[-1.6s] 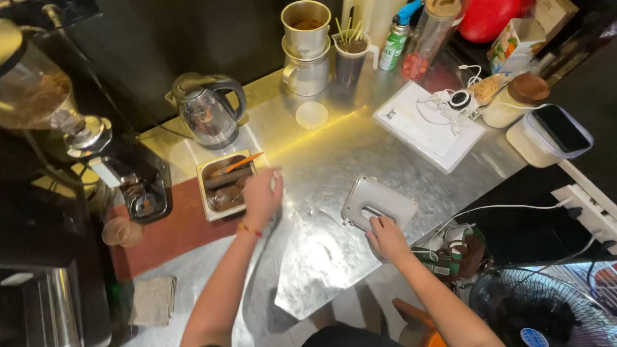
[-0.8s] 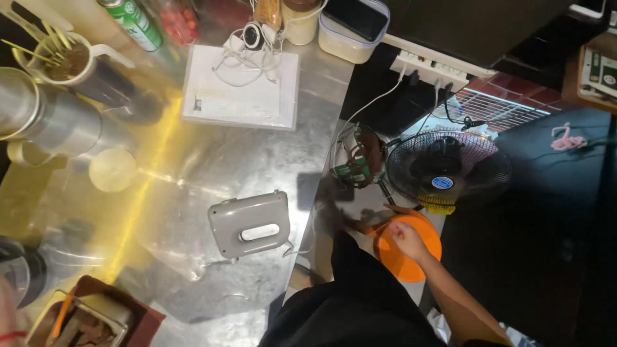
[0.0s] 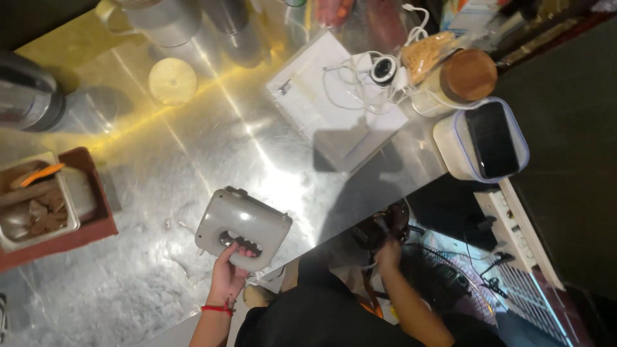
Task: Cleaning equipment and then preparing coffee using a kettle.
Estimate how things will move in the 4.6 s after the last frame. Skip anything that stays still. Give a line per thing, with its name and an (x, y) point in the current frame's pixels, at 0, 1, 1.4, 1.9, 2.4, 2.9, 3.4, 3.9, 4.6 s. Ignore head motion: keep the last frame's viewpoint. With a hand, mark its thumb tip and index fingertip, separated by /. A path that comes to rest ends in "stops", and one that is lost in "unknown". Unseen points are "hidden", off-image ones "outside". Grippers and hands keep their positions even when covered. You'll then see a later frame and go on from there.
grey electric hand mixer with white cord: (244, 227) outside outside outside outside outside outside outside outside
left hand: (233, 246)/(237, 245) outside outside outside outside outside outside outside outside
right hand: (390, 239)/(386, 240) outside outside outside outside outside outside outside outside

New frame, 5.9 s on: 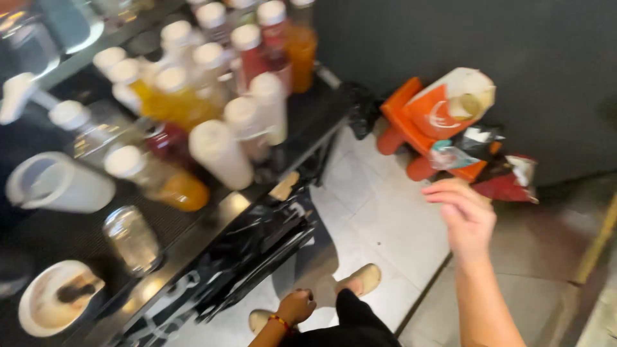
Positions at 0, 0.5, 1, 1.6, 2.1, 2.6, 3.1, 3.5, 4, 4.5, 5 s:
translucent plastic measuring jug: hidden (603, 285) (603, 285) (603, 285) (603, 285) (607, 276) outside outside outside (596, 263) (569, 277)
left hand: (313, 299)/(309, 296) (442, 251)/(436, 248) (540, 218)/(531, 216) (588, 177)/(578, 177) outside outside outside outside outside outside outside

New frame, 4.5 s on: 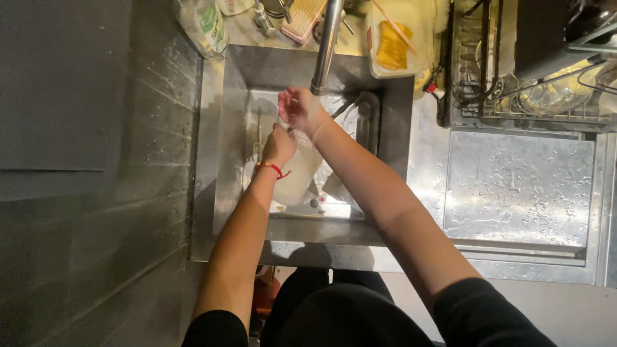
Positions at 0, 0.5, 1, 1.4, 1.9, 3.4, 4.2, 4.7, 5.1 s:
translucent plastic measuring jug: (295, 172) (312, 168) (310, 149) (275, 108) (303, 130) (326, 149) (277, 150) (273, 145) (292, 146)
left hand: (291, 130)/(279, 129) (280, 157)/(280, 158) (300, 143)/(292, 137) (297, 132)/(287, 141) (298, 131)/(285, 140) (294, 121)/(307, 125) (254, 141)/(275, 131) (249, 144)/(278, 126) (286, 176)/(276, 121)
right hand: (287, 86)/(283, 94) (289, 112)/(294, 107) (330, 186)/(329, 189) (283, 144)/(276, 129) (265, 138)/(262, 141) (348, 129)/(324, 135) (298, 150)/(309, 123) (292, 154)/(296, 121) (335, 144)/(311, 135)

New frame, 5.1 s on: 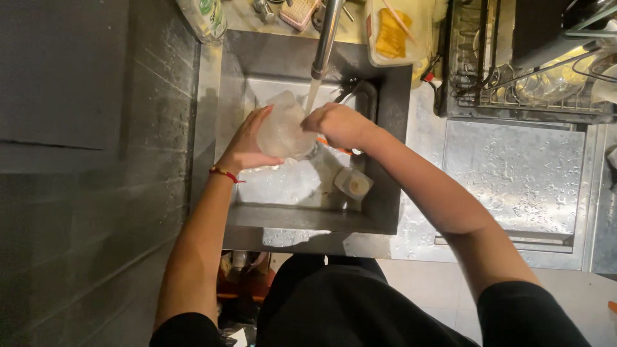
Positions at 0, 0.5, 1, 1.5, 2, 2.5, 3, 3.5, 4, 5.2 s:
translucent plastic measuring jug: (286, 131) (292, 135) (310, 102) (291, 88) (333, 156) (392, 171) (567, 159) (559, 156) stops
metal mixer beater: hidden hidden hidden (252, 131) (262, 152) (285, 145) (313, 102) (312, 97) (297, 104) (237, 151)
metal mixer beater: hidden hidden hidden (265, 138) (266, 155) (292, 147) (316, 111) (319, 103) (307, 108) (313, 118)
left hand: (281, 161)/(271, 106) (284, 162)/(280, 110) (315, 131)/(292, 79) (271, 159)/(268, 144) (273, 175)/(272, 170) (301, 116)/(297, 120) (312, 92)/(314, 104) (322, 98)/(312, 107) (306, 103)/(301, 102) (232, 130)/(235, 124)
right hand: (330, 129)/(306, 120) (319, 144)/(293, 135) (320, 145)/(330, 93) (293, 137)/(318, 87) (356, 164)/(344, 163) (417, 176)/(365, 173) (514, 171)/(566, 163) (354, 185)/(368, 168) (301, 104)/(300, 85) (321, 84)/(306, 96)

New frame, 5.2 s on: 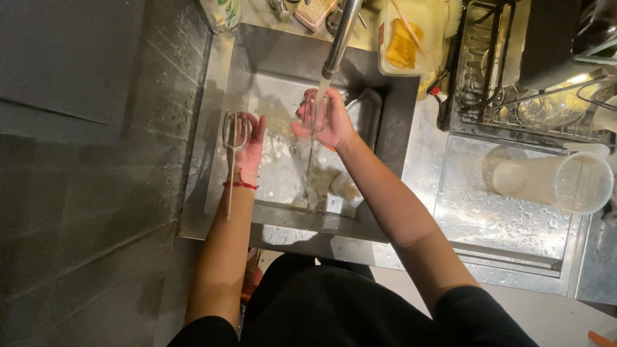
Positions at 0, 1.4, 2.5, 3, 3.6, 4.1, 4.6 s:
metal mixer beater: (234, 145) (319, 112) (312, 103) (313, 110) (311, 115) (314, 135) (314, 132)
metal mixer beater: (314, 119) (387, 158) (373, 148) (382, 176) stops
left hand: (232, 123)/(235, 116) (309, 77)/(331, 84) (293, 81)/(317, 81) (297, 84)/(321, 80) (296, 86)/(321, 88) (312, 106)/(333, 114) (325, 112)/(339, 119)
right hand: (326, 86)/(309, 95) (424, 149)/(400, 147) (402, 123)/(391, 124) (412, 159)/(399, 158) stops

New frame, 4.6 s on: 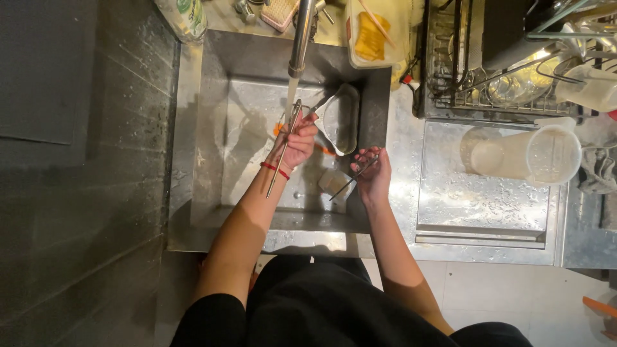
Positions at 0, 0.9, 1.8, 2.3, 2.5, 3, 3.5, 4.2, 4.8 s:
metal mixer beater: (290, 132) (295, 112) (297, 111) (295, 112) (292, 105) (269, 119) (277, 118) (279, 90) (280, 91)
metal mixer beater: (361, 170) (361, 173) (361, 172) (329, 156) (308, 143) (299, 112) (292, 117) (289, 86) (287, 93)
left hand: (299, 111)/(313, 116) (312, 84)/(312, 93) (310, 81)/(312, 90) (277, 72)/(301, 87) (275, 76)/(301, 88) (252, 106)/(275, 105) (256, 110)/(273, 97) (282, 106)/(262, 77) (263, 120)/(273, 115)
right hand: (385, 149)/(373, 150) (382, 153)/(371, 155) (381, 152)/(371, 154) (334, 136)/(318, 114) (305, 118)/(289, 104) (297, 68)/(274, 88) (291, 86)/(277, 93) (268, 89)/(282, 66) (275, 97)/(302, 56)

